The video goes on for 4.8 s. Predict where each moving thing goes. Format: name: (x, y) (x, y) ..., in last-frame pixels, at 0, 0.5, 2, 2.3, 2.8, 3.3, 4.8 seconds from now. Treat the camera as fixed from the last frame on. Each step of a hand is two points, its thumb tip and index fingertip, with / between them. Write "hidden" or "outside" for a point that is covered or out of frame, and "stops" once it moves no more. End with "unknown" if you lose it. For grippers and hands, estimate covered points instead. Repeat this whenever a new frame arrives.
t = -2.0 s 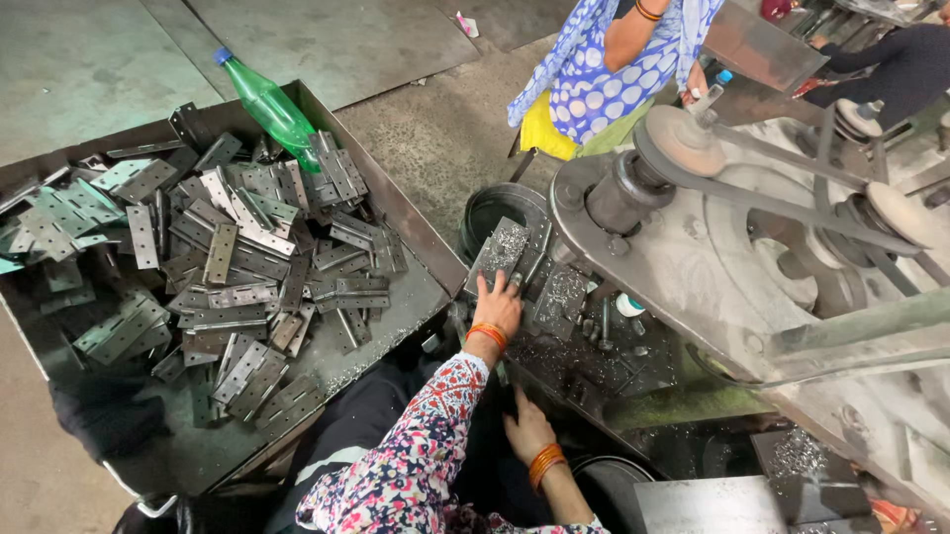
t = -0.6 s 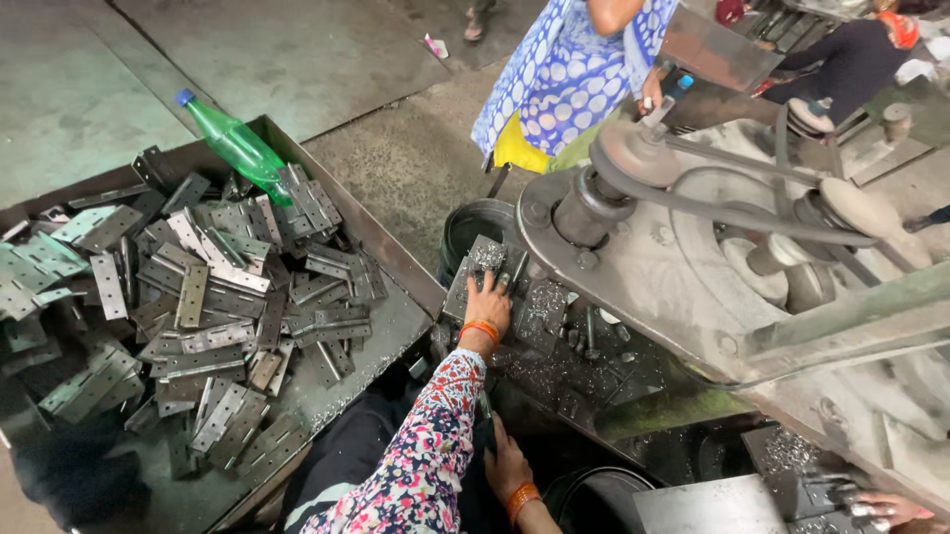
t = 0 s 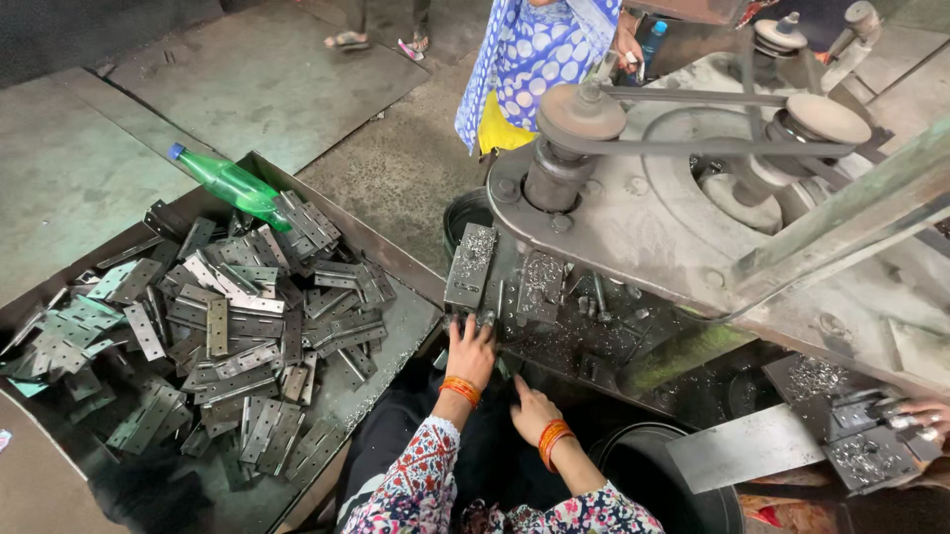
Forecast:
folded steel hinge: (488, 307) (500, 297) (500, 286) (505, 283) (497, 277) (498, 270) (493, 270)
machine lever with black handle: (505, 374) (510, 375) (516, 386) (513, 398) (510, 375) (507, 388) (506, 393)
left hand: (492, 347)/(492, 331) (504, 337)/(507, 319) (504, 317)/(500, 313) (503, 318)/(501, 309) (498, 314)/(494, 302) (496, 310)/(495, 296) (490, 323)/(489, 301)
right hand: (515, 407)/(518, 374) (511, 407)/(522, 371) (518, 418)/(529, 382) (512, 433)/(523, 393) (519, 407)/(525, 374) (512, 425)/(521, 384) (513, 432)/(519, 390)

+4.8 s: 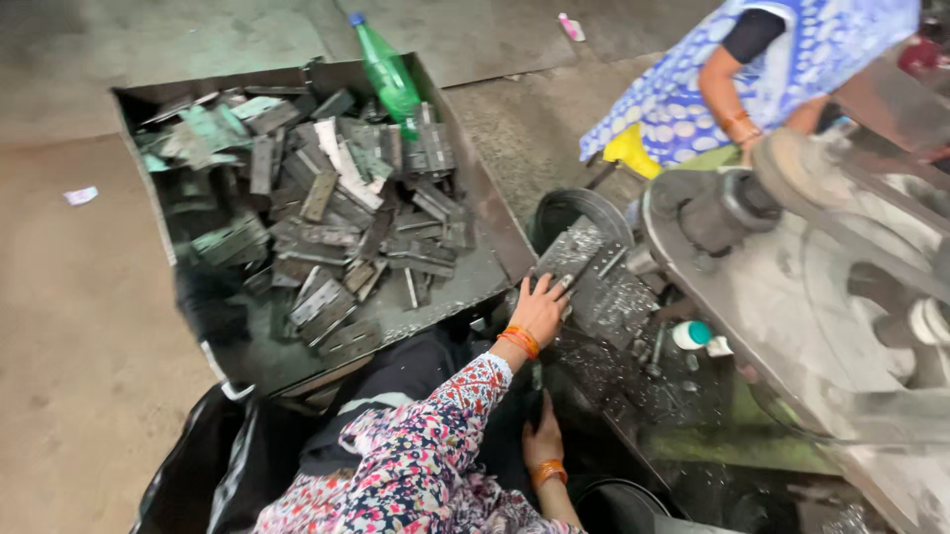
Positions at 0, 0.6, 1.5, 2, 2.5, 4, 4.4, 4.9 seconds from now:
folded steel hinge: hidden (334, 301) (454, 268) (596, 269) (599, 267) (600, 263) (576, 267) (584, 260)
machine lever with black handle: (537, 383) (562, 370) (546, 364) (550, 377) (551, 380) (538, 382) (537, 371) (530, 371)
left hand: (559, 314)/(569, 293) (355, 319)/(353, 308) (461, 278)/(445, 258) (587, 330)/(590, 307) (590, 320)/(589, 311) (570, 309)/(577, 293) (557, 301)/(563, 287) (572, 294)/(569, 280)
right hand: (527, 420)/(550, 386) (563, 401)/(577, 372) (544, 403)/(561, 373) (545, 404)/(563, 373) (543, 409)/(562, 377) (526, 418)/(551, 387) (528, 411)/(549, 377) (514, 418)/(539, 385)

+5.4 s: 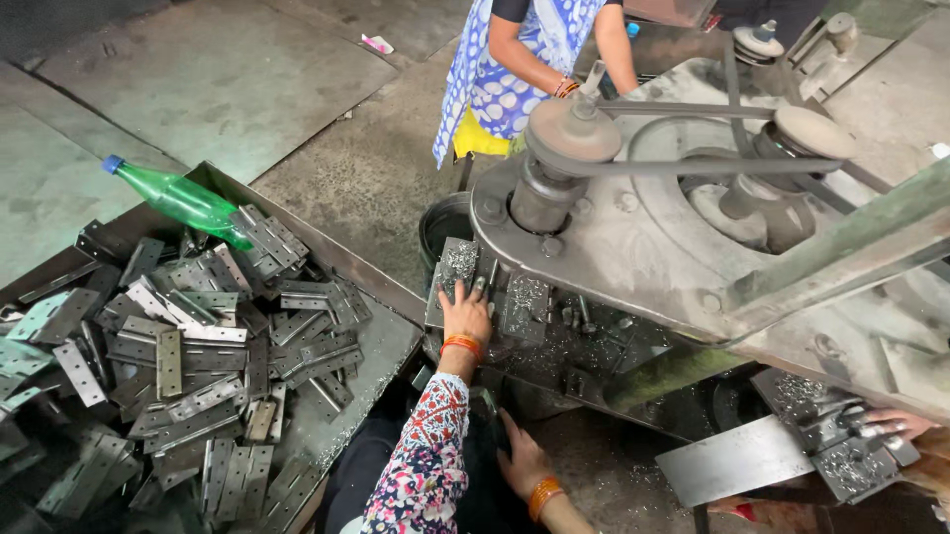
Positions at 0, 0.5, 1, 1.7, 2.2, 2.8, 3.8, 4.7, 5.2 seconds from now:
folded steel hinge: (484, 276) (487, 268) (473, 308) (490, 335) (504, 303) (486, 289) (482, 285) (487, 281) (491, 269)
machine lever with black handle: (491, 408) (491, 405) (492, 375) hidden hidden (497, 396) (493, 404) stops
left hand: (488, 304)/(483, 292) (486, 305)/(484, 294) (481, 346)/(475, 334) (496, 349)/(490, 336) (468, 317)/(460, 292) (488, 317)/(486, 316) (486, 330)/(483, 314) (483, 323)/(480, 309) (484, 311)/(482, 300)
right hand: (499, 456)/(503, 409) (496, 448)/(501, 404) (502, 408)/(502, 371) (521, 369)/(533, 337) (515, 335)/(509, 321) (503, 438)/(511, 393) (498, 433)/(505, 396) (503, 435)/(508, 395) (504, 444)/(506, 405)

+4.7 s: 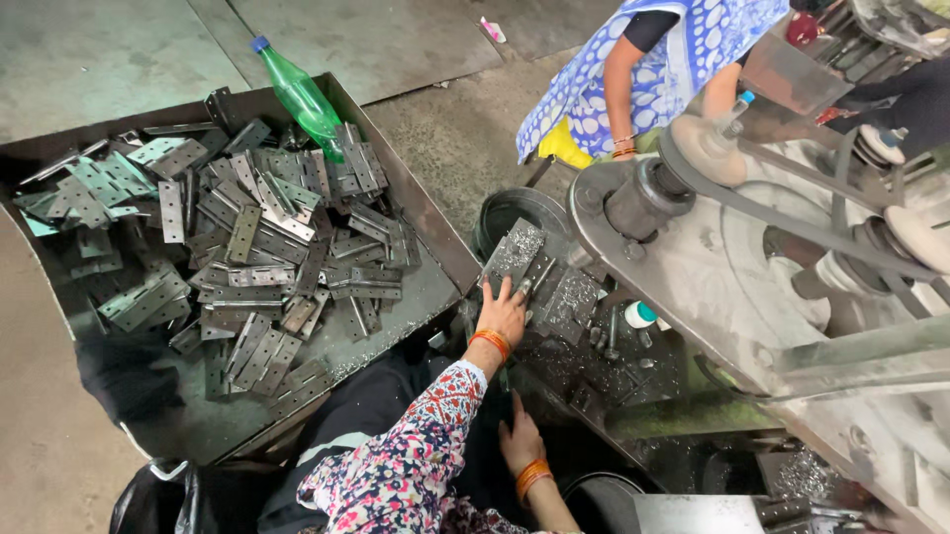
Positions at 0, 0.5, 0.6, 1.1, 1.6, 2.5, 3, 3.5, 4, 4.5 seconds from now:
folded steel hinge: (536, 276) (543, 267) (537, 264) (541, 257) (539, 267) hidden hidden hidden hidden hidden
folded steel hinge: hidden (268, 364) (268, 364) (268, 364) (268, 364) (242, 361) (445, 287) (554, 266) (547, 260) (547, 254)
machine lever with black handle: (505, 389) (504, 392) (500, 393) (498, 394) (512, 377) (524, 368) (511, 366) (513, 375) (517, 372) (504, 390)
left hand: (520, 312)/(520, 300) (524, 302)/(524, 292) (526, 301)/(527, 288) (531, 294)/(530, 283) (510, 307)/(513, 285) (299, 364)/(283, 339) (456, 285)/(445, 267) (527, 336)/(544, 309) (528, 306)/(525, 302) (527, 305)/(525, 296)
right hand: (502, 423)/(517, 388) (500, 431)/(514, 396) (497, 429)/(511, 396) (498, 431)/(511, 398) (510, 409)/(523, 376) (529, 400)/(537, 370) (512, 399)/(523, 368) (512, 401)/(524, 368) (517, 390)/(526, 368) (499, 418)/(514, 386)

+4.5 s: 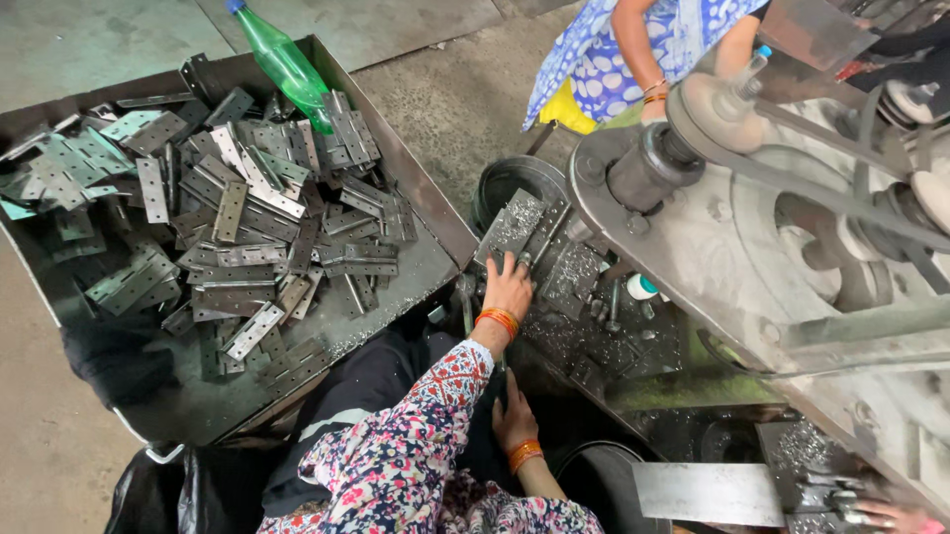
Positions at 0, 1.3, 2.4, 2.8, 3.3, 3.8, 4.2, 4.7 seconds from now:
folded steel hinge: (542, 237) (536, 237) (533, 243) (537, 238) (529, 268) (522, 291) (529, 306) (553, 276)
machine lever with black handle: (500, 372) (502, 374) (510, 362) (496, 381) (509, 351) (507, 349) hidden hidden
left hand: (523, 288)/(521, 278) (523, 288)/(524, 273) (528, 278)/(530, 267) (531, 274)/(530, 264) (518, 304)/(511, 296) (506, 313)/(507, 301) (518, 306)/(517, 292) (504, 265)/(508, 240)
right hand: (496, 400)/(511, 369) (498, 402)/(511, 370) (516, 389)/(523, 358) (490, 412)/(502, 379) (513, 376)/(519, 348) (513, 374)/(521, 350) (551, 337)/(566, 316) (552, 306)/(559, 288)

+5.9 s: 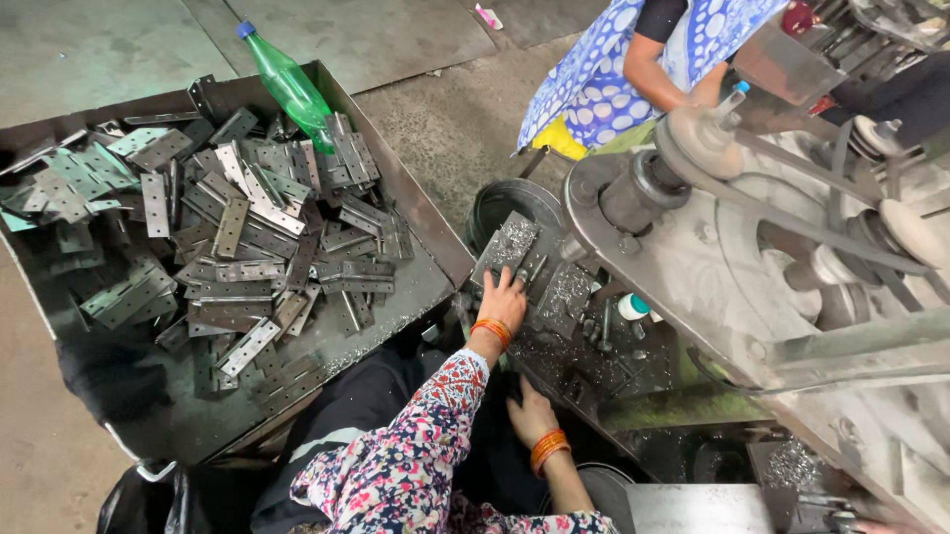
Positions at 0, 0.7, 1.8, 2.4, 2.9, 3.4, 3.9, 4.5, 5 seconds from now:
folded steel hinge: (528, 270) (530, 267) (539, 252) hidden hidden hidden hidden hidden hidden
folded steel hinge: (292, 380) (292, 380) (292, 380) (297, 371) (311, 371) (491, 255) (543, 254) (545, 249) (538, 254)
machine lever with black handle: (511, 372) (505, 376) (498, 390) (514, 366) (511, 362) (506, 358) (511, 363) (507, 370) (502, 374)
left hand: (519, 301)/(517, 295) (516, 305)/(516, 298) (526, 291)/(526, 279) (319, 368)/(318, 349) (306, 375)/(305, 349) (485, 268)/(478, 245) (525, 320)/(530, 294) (527, 296)/(524, 290) (516, 310)/(516, 293)
right hand: (510, 400)/(524, 371) (507, 406)/(522, 376) (493, 423)/(508, 386) (517, 398)/(530, 366) (515, 397)/(527, 367) (507, 396)/(521, 364) (508, 397)/(522, 365) (507, 408)/(521, 373) (498, 412)/(516, 375)

